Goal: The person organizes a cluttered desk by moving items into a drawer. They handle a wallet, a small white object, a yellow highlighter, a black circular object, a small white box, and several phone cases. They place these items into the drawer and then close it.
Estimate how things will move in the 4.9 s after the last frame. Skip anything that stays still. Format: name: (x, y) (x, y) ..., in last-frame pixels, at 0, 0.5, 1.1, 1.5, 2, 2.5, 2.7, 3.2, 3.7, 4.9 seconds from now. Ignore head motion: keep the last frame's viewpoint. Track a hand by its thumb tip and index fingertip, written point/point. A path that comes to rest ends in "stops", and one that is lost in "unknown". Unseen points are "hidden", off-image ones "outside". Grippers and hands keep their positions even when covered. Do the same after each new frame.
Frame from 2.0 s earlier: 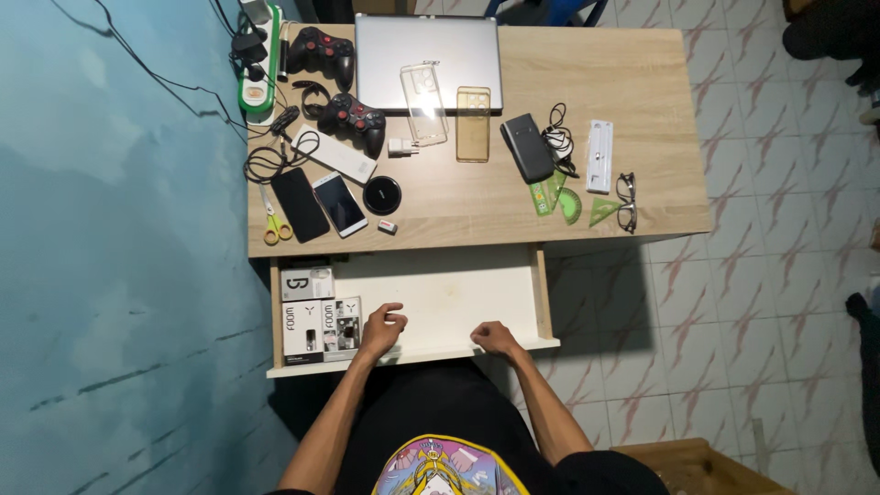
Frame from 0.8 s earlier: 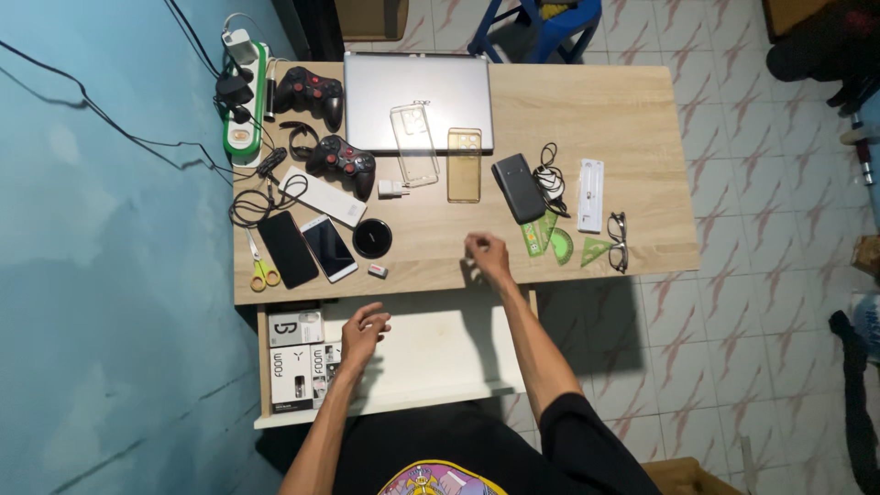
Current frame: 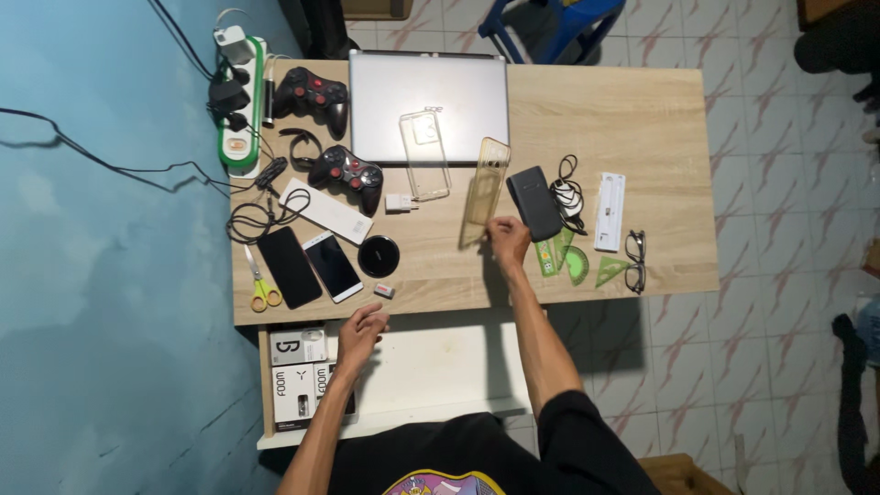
yellowed translucent phone case: (487, 183) (416, 334) (376, 376) (370, 375) (372, 374) (373, 387) stops
clear phone case: (425, 155) (425, 155) (425, 155) (425, 155) (425, 155) (425, 155) (425, 155) (444, 149) (409, 293) (380, 390)
left hand: (384, 319)/(381, 305) (412, 338)/(412, 329) (336, 408)/(330, 393) (339, 411)/(333, 397) (346, 391)/(343, 376) (394, 334)/(393, 317) (391, 333)/(388, 320) (376, 329)/(375, 316) (399, 330)/(393, 311) (337, 431)/(338, 416)
right hand: (491, 219)/(492, 223) (439, 356)/(443, 344) (392, 388)/(397, 391) (383, 390)/(391, 386) (384, 381)/(400, 378) (460, 219)/(461, 221) (460, 186)/(465, 186) (462, 185)/(458, 185) (439, 340)/(435, 335) (402, 406)/(403, 406)

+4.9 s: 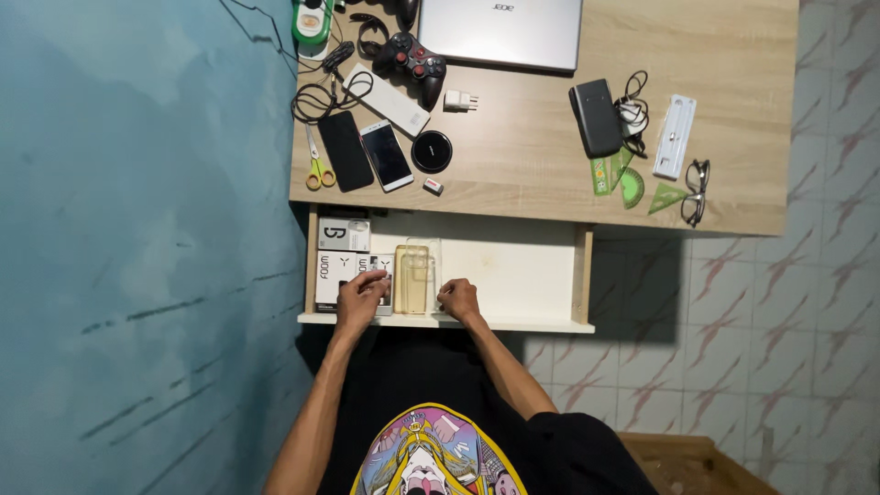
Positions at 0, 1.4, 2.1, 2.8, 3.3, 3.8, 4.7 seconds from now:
left hand: (384, 283)/(386, 274) (382, 255)/(386, 245) (433, 252)/(439, 247) (522, 251)/(523, 243) (511, 245)/(511, 238) (494, 228)/(493, 221) (470, 223)/(468, 215)
right hand: (440, 294)/(440, 295) (428, 291)/(436, 282) (469, 286)/(482, 271) (580, 267)/(591, 250) (588, 245)/(600, 231) (592, 179)/(623, 160) (590, 137)/(610, 129)

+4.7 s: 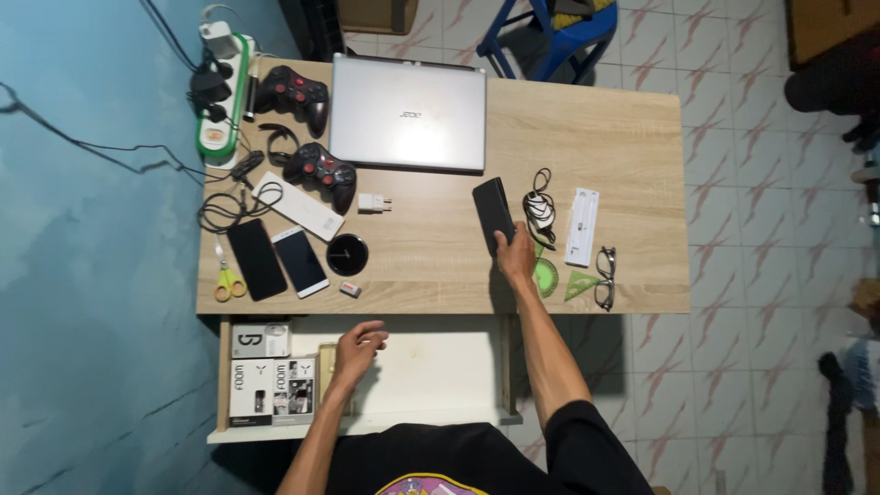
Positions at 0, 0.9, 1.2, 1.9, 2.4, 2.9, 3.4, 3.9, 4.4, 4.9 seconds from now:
dark gray covered calculator: (494, 214) (402, 358) (372, 372) (360, 384) (356, 386) (353, 386) stops
black smartphone: (256, 260) (256, 260) (256, 260) (256, 260) (256, 260) (256, 260) (256, 260) (256, 260) (254, 246) (341, 336)
left hand: (382, 336)/(382, 325) (346, 360)/(346, 350) (300, 391)/(299, 378) (311, 397)/(312, 384) (320, 388)/(321, 375) (317, 385)/(318, 373) (303, 332)/(296, 322) (276, 265)/(227, 255) (268, 264)/(241, 262) (343, 367)/(335, 351)
right hand: (495, 231)/(514, 222) (409, 382)/(422, 376) (381, 392)/(387, 386) (371, 405)/(382, 376) (377, 381)/(385, 339) (379, 379)/(362, 346) (388, 354)/(394, 330) (411, 360)/(416, 344) (404, 357)/(409, 340) (375, 365)/(372, 350)

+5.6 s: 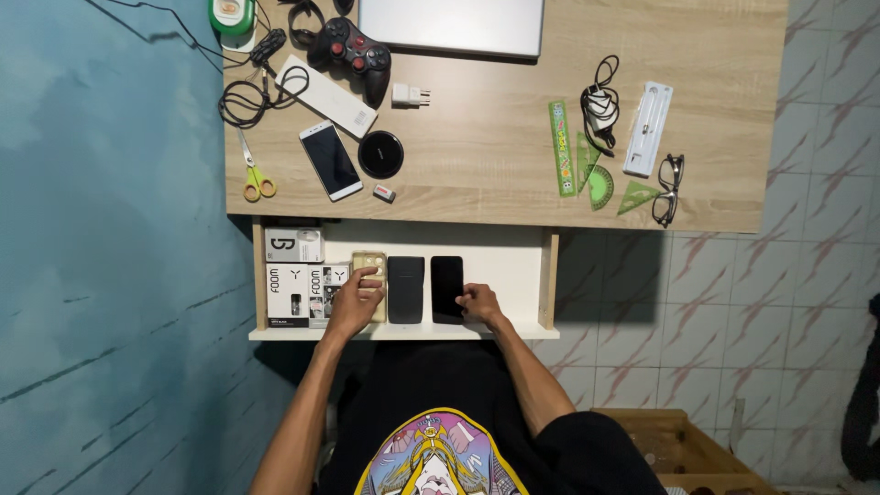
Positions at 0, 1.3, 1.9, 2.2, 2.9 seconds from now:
black smartphone: (447, 289) (429, 296) stops
white smartphone: (330, 161) (330, 161) (318, 132) (319, 147) (470, 270)
left hand: (383, 291)/(376, 271) (353, 216)/(346, 217) (357, 155)/(303, 141) (345, 160)/(315, 158) (453, 289)/(447, 275)
right hand: (460, 298)/(461, 301) (471, 276)/(469, 288) (483, 287)/(478, 297) (482, 290)/(477, 299) (474, 280)/(473, 281)

